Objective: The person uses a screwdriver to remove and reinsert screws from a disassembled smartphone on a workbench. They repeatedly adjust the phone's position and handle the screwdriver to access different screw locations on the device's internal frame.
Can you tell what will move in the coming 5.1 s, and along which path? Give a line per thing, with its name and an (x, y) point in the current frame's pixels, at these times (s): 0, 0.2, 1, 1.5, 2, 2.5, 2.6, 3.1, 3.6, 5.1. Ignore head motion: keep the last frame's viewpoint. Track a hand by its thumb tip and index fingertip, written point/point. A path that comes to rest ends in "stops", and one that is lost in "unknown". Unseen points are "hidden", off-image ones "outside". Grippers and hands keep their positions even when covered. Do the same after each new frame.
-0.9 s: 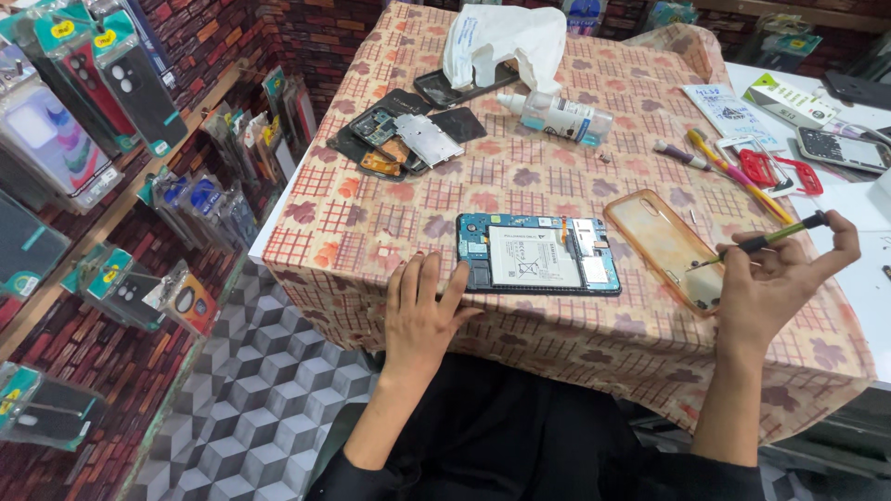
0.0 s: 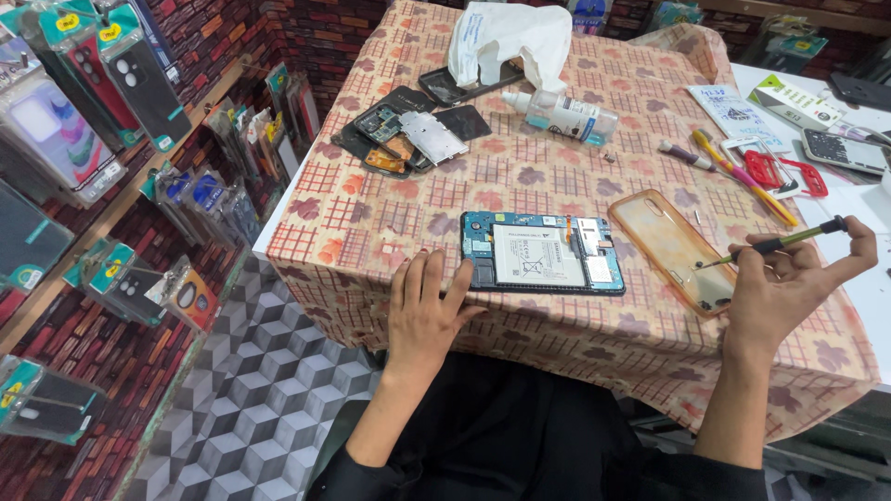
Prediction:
black and green precision screwdriver: (780, 242) (780, 242) (648, 175) (518, 162) (506, 164) (506, 167) (507, 165) (507, 166) (506, 169) (497, 182)
right hand: (752, 260)/(837, 232) (752, 259)/(838, 232) (624, 190)/(707, 148) (500, 179)/(553, 122) (490, 182)/(537, 127) (491, 182)/(537, 129) (491, 182)/(535, 129) (490, 182)/(536, 129) (489, 189)/(537, 130) (486, 207)/(521, 142)

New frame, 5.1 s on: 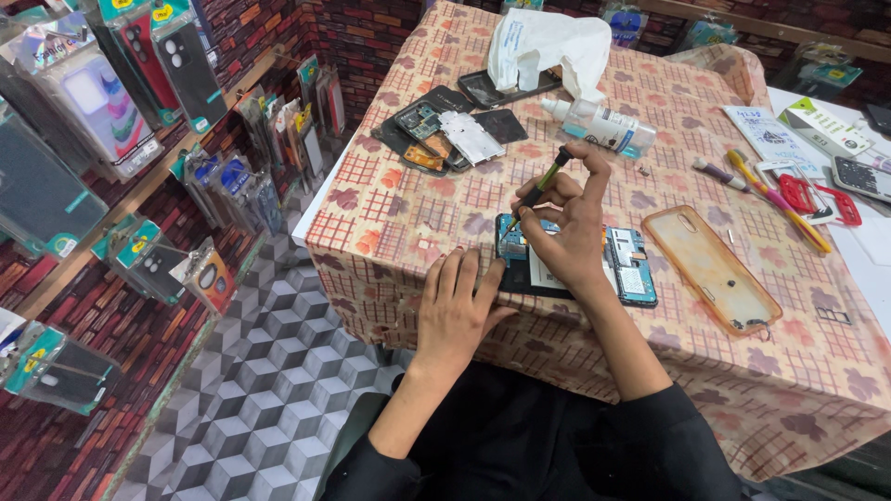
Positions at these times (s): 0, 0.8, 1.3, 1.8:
black and green precision screwdriver: (540, 188) (540, 189) (523, 193) (531, 192)
right hand: (527, 212)/(569, 150) (527, 209)/(571, 150) (507, 218)/(539, 154) (511, 211)/(547, 150)

